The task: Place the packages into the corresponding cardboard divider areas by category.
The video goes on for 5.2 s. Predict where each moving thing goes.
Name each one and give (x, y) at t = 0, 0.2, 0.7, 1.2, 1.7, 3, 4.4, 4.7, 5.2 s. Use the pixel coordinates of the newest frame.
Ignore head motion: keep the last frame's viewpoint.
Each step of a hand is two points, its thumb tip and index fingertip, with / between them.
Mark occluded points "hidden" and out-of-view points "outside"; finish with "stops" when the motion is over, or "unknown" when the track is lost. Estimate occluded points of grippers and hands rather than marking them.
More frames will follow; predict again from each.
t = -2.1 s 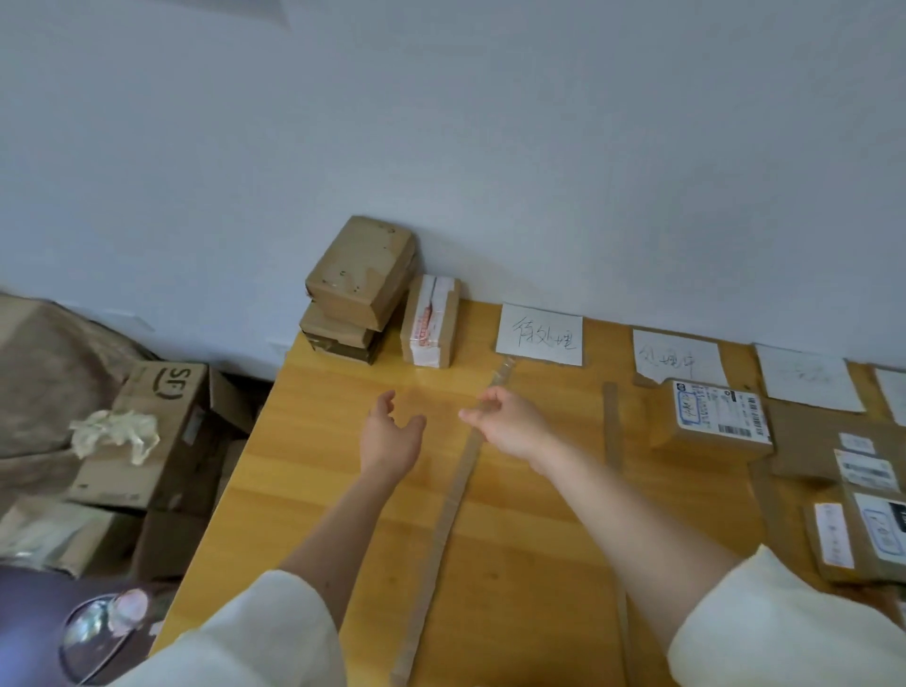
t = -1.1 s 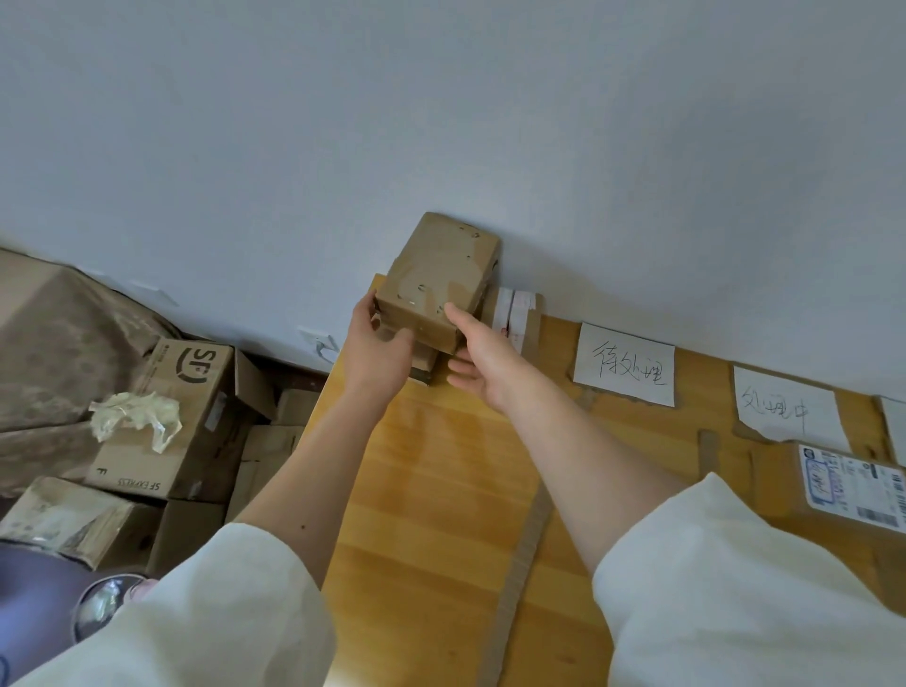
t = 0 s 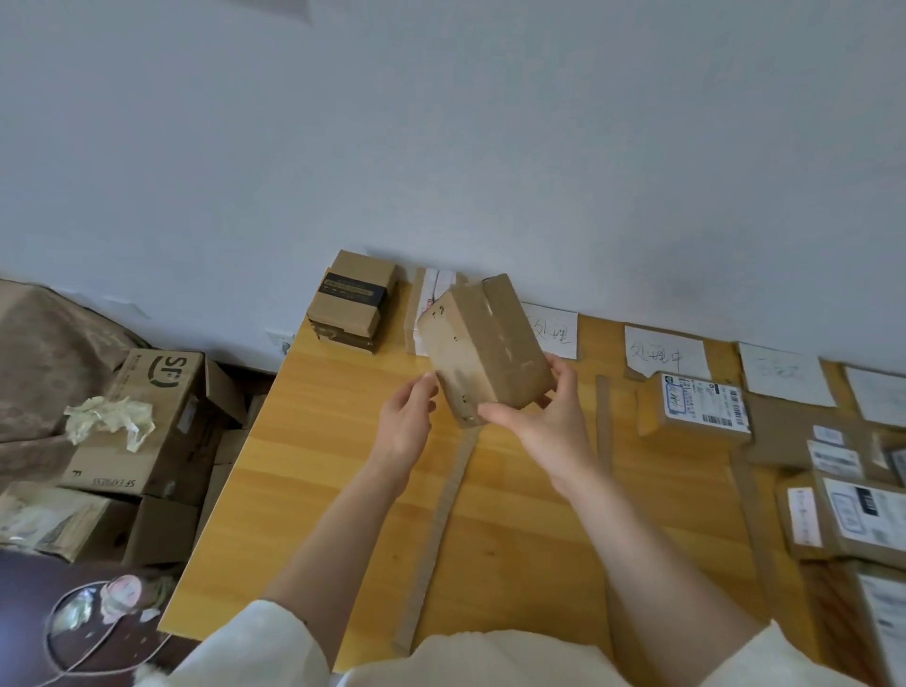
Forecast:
brown cardboard box with 15H label: (486, 348) (505, 353) (500, 373) (511, 376) (522, 372) (545, 428) (549, 367) stops
small box with white and red tape: (430, 297) (430, 297) (430, 297) (430, 297) (430, 297) (430, 297) (430, 297) (430, 297) (377, 283)
left hand: (430, 371)/(440, 373) (456, 358)/(455, 353) (496, 367)/(492, 367) (493, 374)/(507, 372) (504, 396)/(503, 391) (522, 422)/(536, 432) (427, 425)/(421, 412) (385, 413)/(370, 387) (385, 432)/(367, 398)
right hand: (479, 406)/(536, 353) (496, 426)/(555, 353) (540, 406)/(535, 386) (543, 401)/(546, 409) (591, 401)/(572, 400) (577, 451)/(562, 466) (482, 404)/(479, 418) (424, 325)/(452, 313) (406, 322)/(442, 299)

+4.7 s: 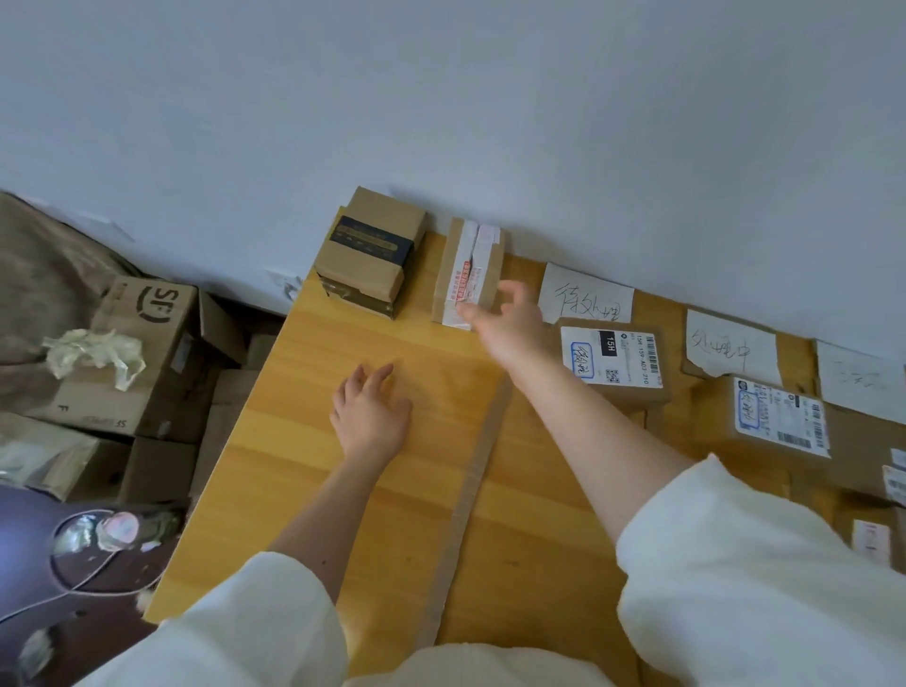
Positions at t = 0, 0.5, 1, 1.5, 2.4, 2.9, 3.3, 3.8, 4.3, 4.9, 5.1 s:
small box with white and red tape: (469, 273) (470, 270) (466, 301) (535, 381) (598, 456) (624, 454) (621, 434) (645, 421) (660, 446) (755, 521) (751, 505)
left hand: (404, 396)/(387, 362) (402, 417)/(383, 374) (399, 389)/(390, 371) (453, 381)/(433, 346) (635, 533)/(581, 424) (626, 461)/(590, 455) (639, 519)/(588, 452) (667, 548)/(615, 455) (694, 575)/(643, 487) (639, 541)/(599, 502) (620, 550)/(580, 509)
right hand: (461, 299)/(494, 284) (436, 290)/(481, 263) (471, 339)/(519, 307) (543, 471)/(601, 368) (697, 492)/(680, 434) (615, 549)/(755, 420) (682, 486)/(747, 418) (711, 478)/(691, 441) (742, 504)/(713, 470) (817, 554)/(783, 560) (810, 532)/(781, 535)

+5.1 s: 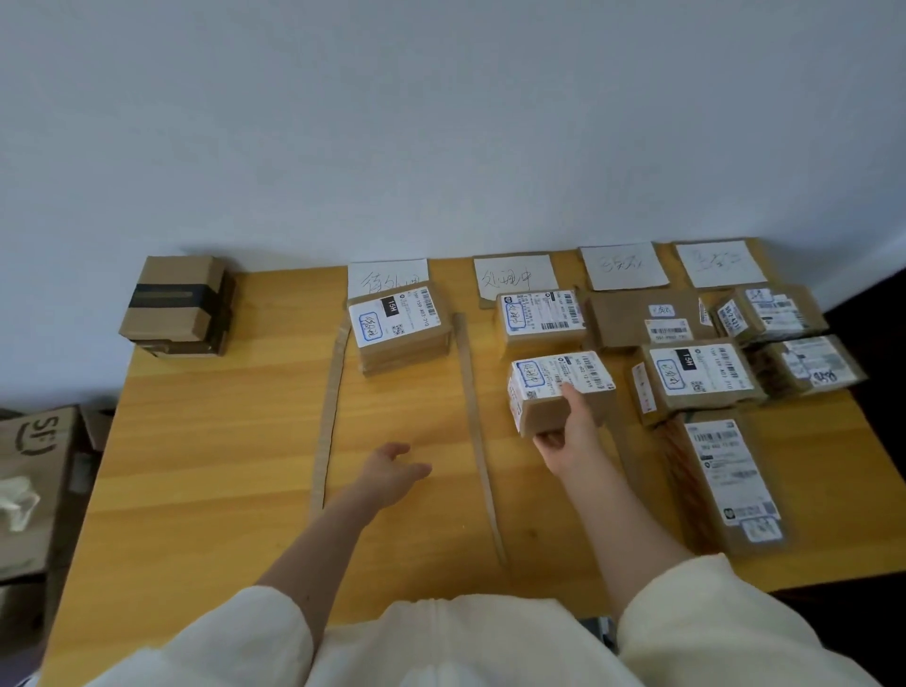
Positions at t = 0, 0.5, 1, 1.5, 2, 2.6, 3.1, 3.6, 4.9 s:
cardboard box with black tape: (178, 303) (178, 303) (178, 303) (176, 303) (197, 342) (208, 359) (213, 380) (296, 380) (397, 416)
left hand: (431, 460)/(409, 445) (421, 466)/(402, 453) (232, 431)/(228, 423) (184, 443)/(160, 417) (190, 446)/(160, 416) (182, 450)/(165, 427) (131, 422)/(202, 422) (294, 453)/(247, 403) (319, 425)/(340, 424)
right hand: (556, 386)/(560, 400) (548, 401)/(544, 408) (283, 369)/(287, 373) (172, 354)/(171, 308) (169, 383)/(187, 353) (142, 391)/(224, 323) (171, 391)/(228, 358) (269, 412)/(319, 376) (406, 428)/(420, 434)

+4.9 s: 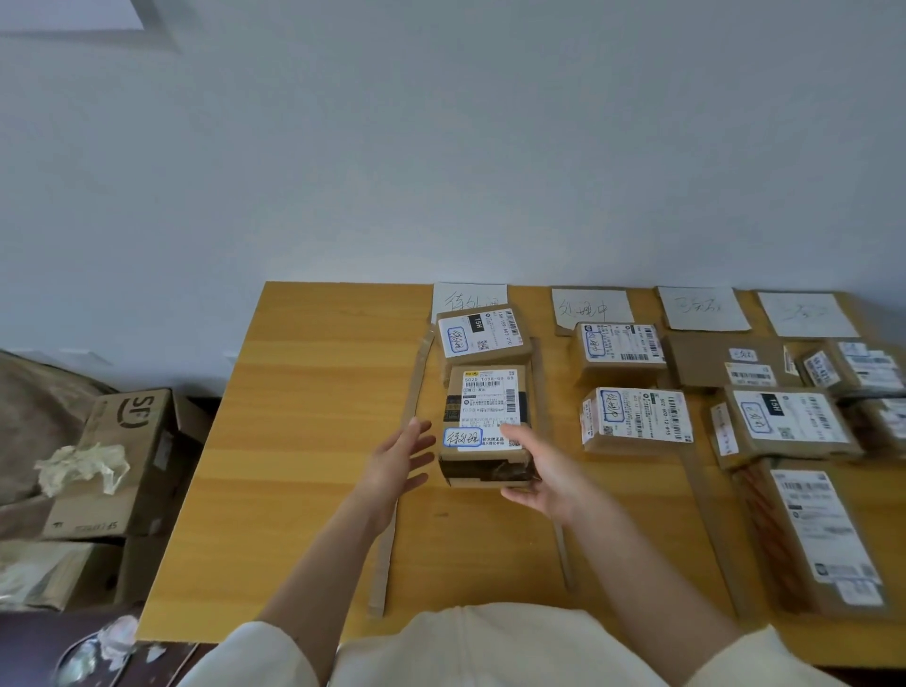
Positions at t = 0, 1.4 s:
left hand: (417, 420)/(430, 423) (436, 410)/(433, 415)
right hand: (496, 432)/(504, 442) (538, 396)/(546, 400)

